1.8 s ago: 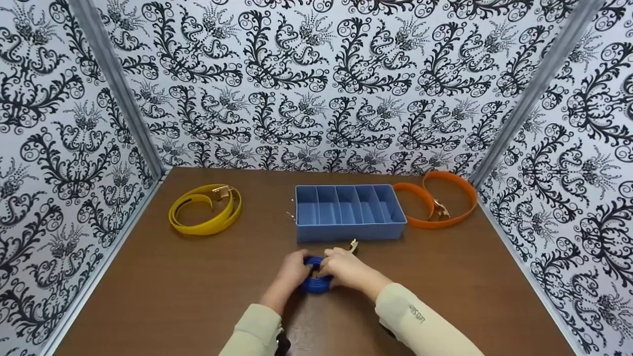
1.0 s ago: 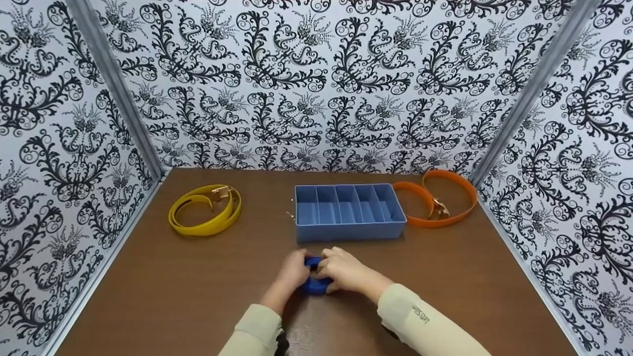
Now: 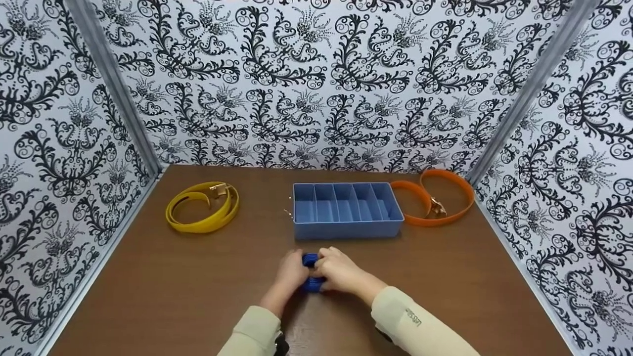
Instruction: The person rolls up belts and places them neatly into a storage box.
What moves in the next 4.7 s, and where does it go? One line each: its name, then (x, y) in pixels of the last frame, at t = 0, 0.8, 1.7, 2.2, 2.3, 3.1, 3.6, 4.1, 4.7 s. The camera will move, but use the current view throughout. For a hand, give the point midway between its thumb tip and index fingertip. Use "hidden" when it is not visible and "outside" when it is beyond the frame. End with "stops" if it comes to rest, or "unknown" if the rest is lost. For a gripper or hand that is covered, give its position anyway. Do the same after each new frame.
blue belt: (313, 273) (311, 272) (315, 273) (313, 254) (312, 247) (301, 200) (303, 198) (305, 202) (306, 203)
left hand: (308, 265) (310, 264) (313, 277) (308, 266) (308, 260) (304, 215) stops
right hand: (317, 287) (316, 287) (322, 276) (330, 238) (338, 231) (340, 235) stops

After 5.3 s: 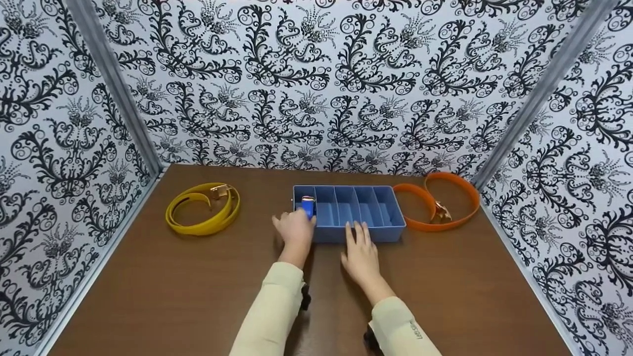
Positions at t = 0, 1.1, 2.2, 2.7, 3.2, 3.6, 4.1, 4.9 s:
yellow belt: (203, 209) (203, 209) (203, 209) (204, 212) (218, 222) (233, 231) (254, 240) (281, 256)
left hand: (311, 219) (274, 225) (217, 231) (219, 236) (232, 252) (244, 263) (272, 273) (311, 290)
right hand: (346, 241) (334, 236) (346, 258) (341, 267) (335, 274) (327, 278) (323, 278) (313, 284)

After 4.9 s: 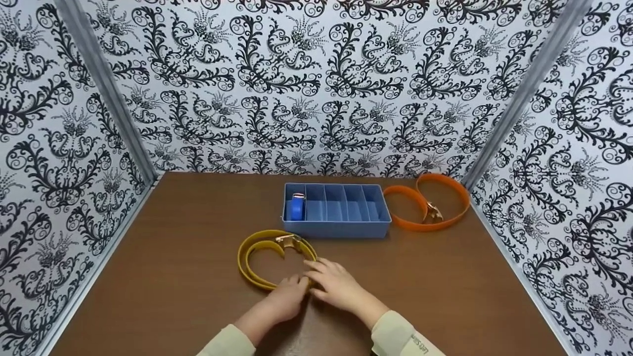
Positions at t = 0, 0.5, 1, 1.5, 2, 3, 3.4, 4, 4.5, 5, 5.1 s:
yellow belt: (276, 258) (294, 262) (302, 262) (308, 262) (312, 262) (316, 270) (331, 276) (340, 273) (334, 296) stops
left hand: (307, 292) (277, 287) (276, 284) (277, 285) (286, 290) (280, 285) (272, 283) (266, 281) (283, 282) (288, 279) (288, 275)
right hand: (309, 286) (327, 285) (350, 280) (366, 274) (365, 266) (390, 281) (416, 278) (431, 269) (401, 281) (401, 275) (391, 284)

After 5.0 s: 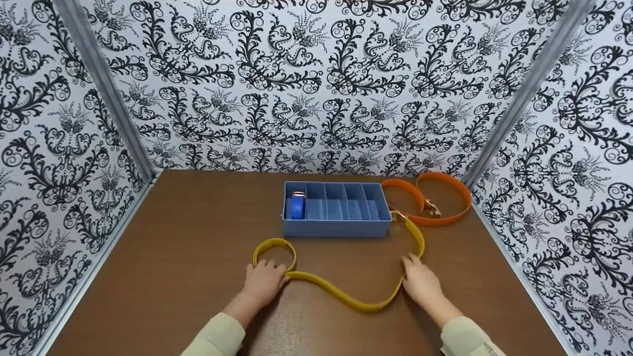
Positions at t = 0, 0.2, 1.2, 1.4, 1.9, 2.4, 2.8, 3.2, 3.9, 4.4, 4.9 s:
yellow belt: (338, 292) (338, 292) (367, 255) (367, 254) (364, 257) (363, 256) (363, 257) (369, 260) (378, 251) (380, 243) (381, 237)
left hand: (288, 278) (288, 274) (325, 290) (325, 290) (315, 297) (305, 291) (290, 282) (277, 279) (278, 276) (289, 282) (305, 278)
right hand: (401, 274) (392, 283) (341, 269) (335, 280) (336, 300) (346, 301) (354, 300) (364, 296) (362, 279) (335, 271) (311, 277)

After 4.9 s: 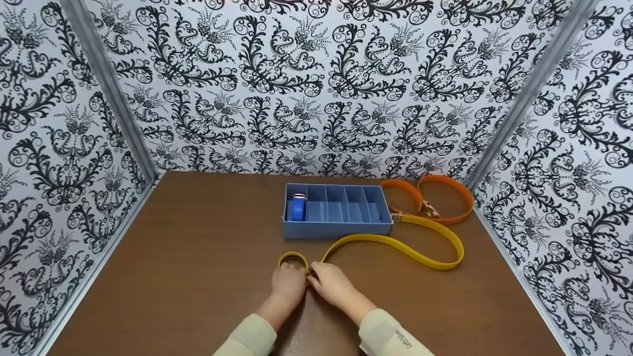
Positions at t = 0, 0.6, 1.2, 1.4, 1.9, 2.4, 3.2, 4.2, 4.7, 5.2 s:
left hand: (305, 280) (299, 282) (295, 275) (292, 273) (272, 262) (260, 254) (264, 258) (271, 272) (279, 270) (285, 268)
right hand: (312, 279) (308, 278) (308, 279) (310, 281) (313, 286) (323, 291) (331, 291) (339, 276) (339, 275) (337, 271)

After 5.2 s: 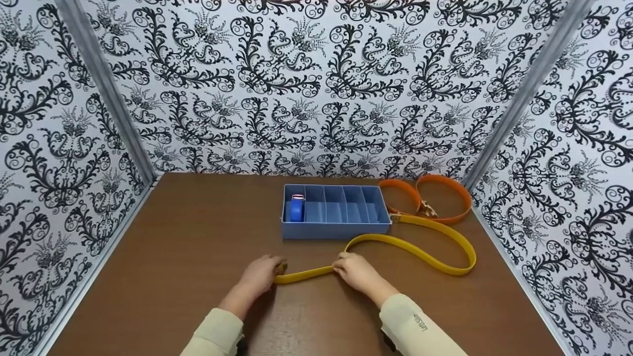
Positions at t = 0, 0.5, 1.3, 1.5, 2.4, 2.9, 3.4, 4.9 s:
yellow belt: (390, 239) (392, 240) (396, 243) (396, 244) (395, 245) (396, 245) (396, 246) (408, 264)
left hand: (283, 269) (294, 276) (300, 276) (302, 276) (315, 266) (304, 269) (307, 267) (319, 265)
right hand: (335, 271) (335, 270) (318, 274) (314, 278) (314, 279) (310, 278) (311, 278) (323, 275)

